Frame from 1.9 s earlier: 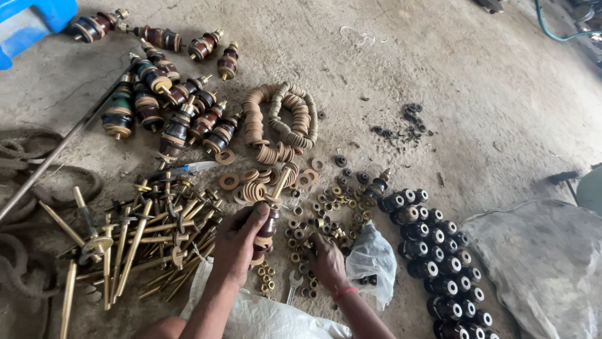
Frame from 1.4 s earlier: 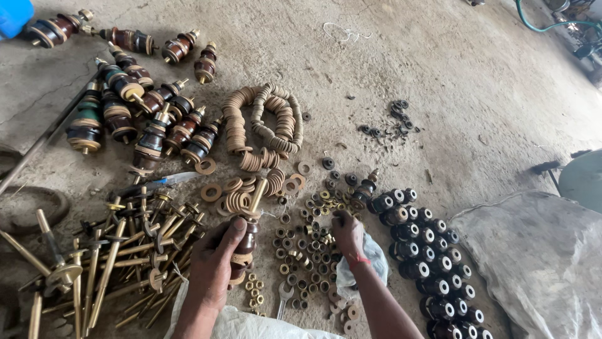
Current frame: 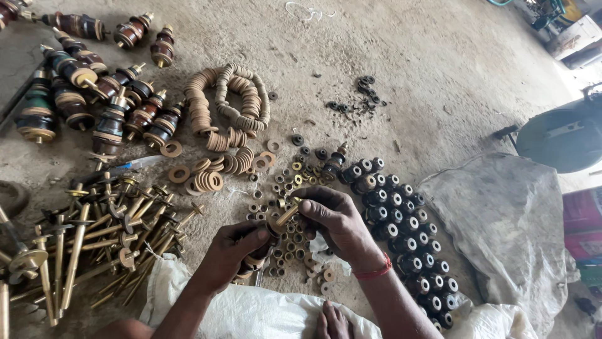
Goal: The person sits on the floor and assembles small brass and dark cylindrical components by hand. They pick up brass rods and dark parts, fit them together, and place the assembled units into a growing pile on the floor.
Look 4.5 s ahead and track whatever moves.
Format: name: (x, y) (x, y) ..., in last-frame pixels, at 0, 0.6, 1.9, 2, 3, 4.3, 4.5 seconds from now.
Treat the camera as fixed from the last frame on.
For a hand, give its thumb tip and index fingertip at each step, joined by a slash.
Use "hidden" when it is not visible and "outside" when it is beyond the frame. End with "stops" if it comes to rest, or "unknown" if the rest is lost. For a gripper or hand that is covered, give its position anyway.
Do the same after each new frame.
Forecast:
brown ceramic bushing assembly with brass rod: (261, 245) (281, 262) (276, 255) (273, 254) (241, 211) (262, 242) (263, 241)
brass cup washer: (295, 202) (322, 226) (317, 250) (313, 247) hidden hidden hidden
brass cap washer: hidden hidden hidden hidden (313, 172) (273, 223) (274, 219)
small clear plastic bag: (331, 254) (331, 254) (331, 254) (331, 254) (331, 254) (353, 229) (348, 227)
left hand: (262, 234)/(271, 230) (277, 244)/(287, 242) (271, 261)/(279, 237) (269, 256)/(272, 230) (231, 199)/(249, 199) (255, 231)/(268, 229) (255, 230)/(268, 228)
right hand: (304, 206)/(295, 195) (331, 235)/(320, 213) (301, 259)/(323, 232) (308, 260)/(325, 231) (310, 182)/(307, 172) (341, 233)/(332, 239) (341, 249)/(339, 248)

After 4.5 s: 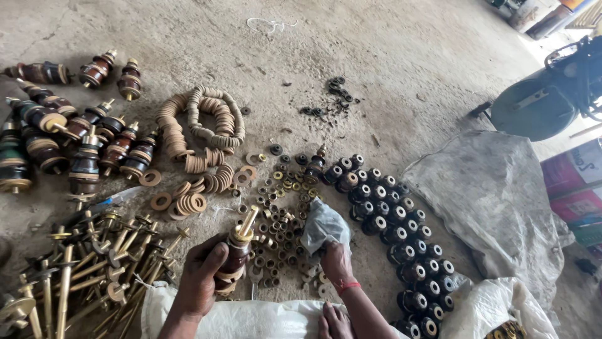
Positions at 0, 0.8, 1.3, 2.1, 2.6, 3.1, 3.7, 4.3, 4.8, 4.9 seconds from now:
brown ceramic bushing assembly with brass rod: (233, 258) (249, 262) (242, 265) (235, 249) (205, 242) (233, 254) (203, 226) (218, 242) stops
brass cap washer: (242, 234) (258, 248) (263, 255) (240, 239) (202, 219) (198, 217) (193, 214) (221, 227) (226, 228) (229, 230)
small brass nut: hidden hidden hidden hidden hidden hidden (239, 279) (231, 204) (238, 206) (240, 209)
small clear plastic bag: (325, 227) (285, 260) stops
left hand: (221, 249)/(239, 243) (243, 258)/(254, 261) (251, 281)/(255, 264) (230, 255)/(236, 244) (190, 230)/(204, 234) (231, 248)/(235, 246) (180, 233)/(194, 229) (211, 243)/(223, 239) (218, 248)/(224, 236) (218, 248)/(223, 236)
right hand: (324, 250)/(323, 249) (284, 238)/(278, 213) (274, 260)/(267, 245) (324, 277)/(327, 274) (263, 246)/(271, 237) (255, 225)/(250, 204) (232, 288)/(241, 283) (232, 207)/(232, 194) (240, 207)/(242, 199) (240, 205)/(242, 201)

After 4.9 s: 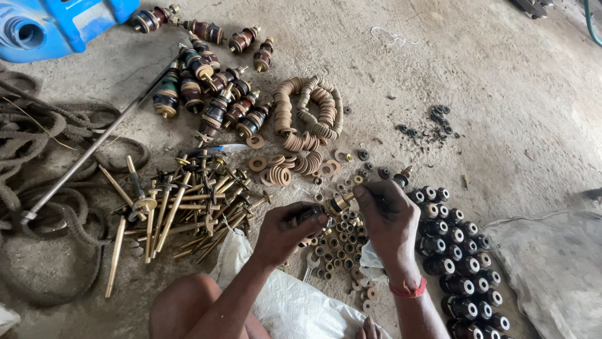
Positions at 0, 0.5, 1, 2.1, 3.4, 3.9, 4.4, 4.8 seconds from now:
brown ceramic bushing assembly with brass rod: (313, 216) (320, 218) (322, 222) (215, 112) (195, 112) stops
brass rod with flange: hidden hidden hidden hidden (338, 256) (288, 190) (303, 198) (318, 216)
tan cork washer: hidden hidden hidden hidden (365, 178) (337, 164) (335, 164) (295, 236)
left hand: (320, 220)/(321, 211) (326, 225)/(328, 216) (321, 226)/(324, 220) (234, 115)/(210, 123) (313, 220)/(316, 234) (274, 190)/(275, 201) (291, 196)/(292, 213) (294, 205)/(304, 213)
right hand: (358, 191)/(359, 188) (364, 196)/(364, 186) (347, 206)/(354, 177) (330, 247)/(330, 232) (362, 267)/(358, 254) (338, 182)/(332, 170) (338, 184)/(335, 160) (361, 244)/(347, 197)

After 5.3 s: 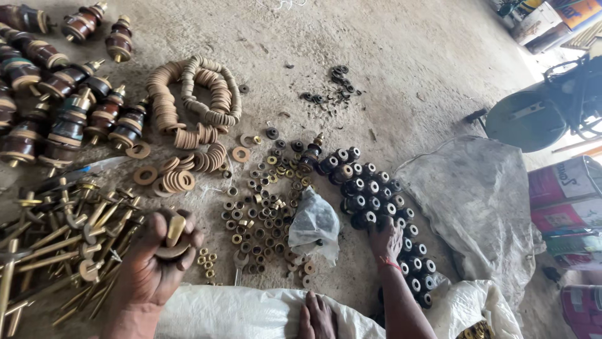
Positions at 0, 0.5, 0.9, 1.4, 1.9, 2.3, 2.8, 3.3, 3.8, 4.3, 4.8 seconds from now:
brass rod with flange: (175, 234) (234, 225) (222, 225) (170, 216) (166, 247) (180, 206) (180, 200) (214, 196) (239, 212) (243, 227) (243, 218)
dark ceramic insulator body: (384, 226) (370, 231) (293, 196) (265, 108) hidden hidden hidden (268, 172) (296, 193) (237, 235) (243, 219)
dark ceramic insulator collar: hidden hidden (263, 204) (171, 235) (174, 234) (168, 223) (168, 226) (191, 222) (204, 240) (213, 246) (225, 243)
tan cork washer: (171, 250) (205, 244) (198, 246) hidden hidden hidden hidden hidden hidden hidden hidden
tan cork washer: (241, 154) (241, 154) (241, 154) (241, 154) (241, 154) (241, 154) (244, 174) (245, 153) (214, 232) (217, 245) hidden
left hand: (153, 223)/(179, 221) (210, 213)/(213, 223) (205, 218)/(209, 226) (136, 214)/(165, 209) (138, 206)/(176, 211) (141, 200)/(172, 199) (148, 206)/(165, 202) (178, 198)/(195, 201) (189, 214)/(211, 221) (195, 212)/(225, 215) (220, 228)/(237, 220)
right hand: (371, 223)/(382, 219) (371, 211)/(375, 214) (270, 218)/(285, 175) (270, 121)/(268, 93) (252, 155)/(257, 145) (251, 161)/(257, 159) (238, 173)/(246, 176) (263, 163)/(259, 156) (288, 178)/(282, 136) (233, 223)/(227, 165) (239, 189)/(227, 203)

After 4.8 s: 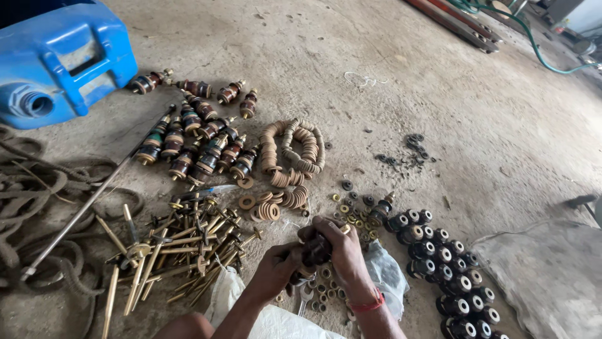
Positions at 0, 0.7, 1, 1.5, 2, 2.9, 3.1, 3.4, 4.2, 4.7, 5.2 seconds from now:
brass rod with flange: (318, 249) (320, 261) (319, 262) (320, 269) (324, 266) (286, 240) (286, 239) (298, 254) (305, 267) (320, 289) (292, 238)
dark ceramic insulator body: (318, 250) (319, 263) (316, 265) (315, 275) (317, 274) (281, 251) (281, 251) (292, 261) (294, 269) (310, 290) (288, 247)
dark ceramic insulator collar: (298, 268) (297, 270) (300, 273) (305, 281) (306, 282) (272, 276) (273, 278) (280, 280) hidden hidden (278, 266)
left hand: (299, 253)/(310, 252) (316, 285)/(316, 265) (320, 293)/(314, 264) (324, 299)/(313, 261) (324, 311)/(325, 269) (290, 262)/(289, 250) (281, 248)/(286, 246) (296, 258)/(297, 262) (310, 280)/(304, 272) (329, 310)/(320, 286) (288, 239)/(292, 240)
right hand: (321, 222)/(309, 232) (322, 237)/(312, 246) (319, 239)/(308, 244) (312, 252)/(303, 252) (325, 243)/(320, 244) (364, 256)/(356, 254) (350, 309)/(351, 305) (352, 314)/(355, 305) (342, 264)/(338, 249) (331, 292)/(329, 278) (332, 253)/(332, 243)

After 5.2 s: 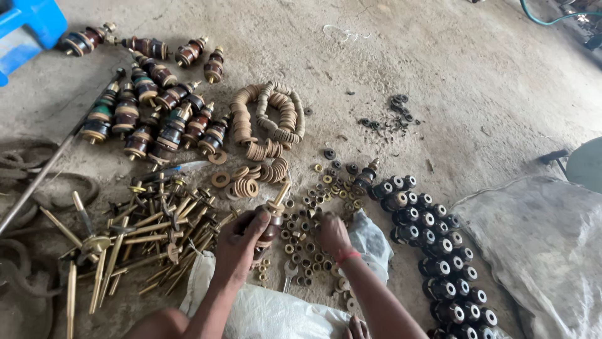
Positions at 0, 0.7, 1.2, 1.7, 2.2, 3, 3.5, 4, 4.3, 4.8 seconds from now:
brass rod with flange: (271, 217) (267, 201) (278, 211) (288, 226) (277, 223) (296, 237) (293, 246) (294, 255) (279, 224) (269, 206)
dark ceramic insulator body: (267, 227) (263, 212) (272, 222) (280, 237) (271, 234) (288, 243) (281, 249) (285, 258) (269, 230) (261, 214)
dark ceramic insulator collar: (258, 248) (255, 233) (262, 240) (269, 255) (261, 257) (275, 261) hidden hidden hidden hidden
brass cap washer: hidden hidden (332, 199) (312, 204) (282, 210) (306, 230) (309, 243) (306, 251) (286, 219) (276, 200)
left hand: (266, 219)/(271, 218) (257, 202)/(264, 207) (274, 211)/(280, 218) (286, 227)/(287, 229) (268, 224)/(274, 222) (292, 241)/(294, 239) (297, 258)/(296, 245) (302, 270)/(292, 254) (285, 229)/(277, 230) (273, 214)/(272, 216)
right hand: (315, 223)/(314, 213) (327, 194)/(325, 185) (325, 204)/(327, 196) (317, 202)/(316, 192) (356, 263)/(356, 265) (342, 237)/(340, 217) (337, 242)/(331, 222) (314, 254)/(312, 245) (317, 201)/(310, 205) (312, 212)/(312, 205)

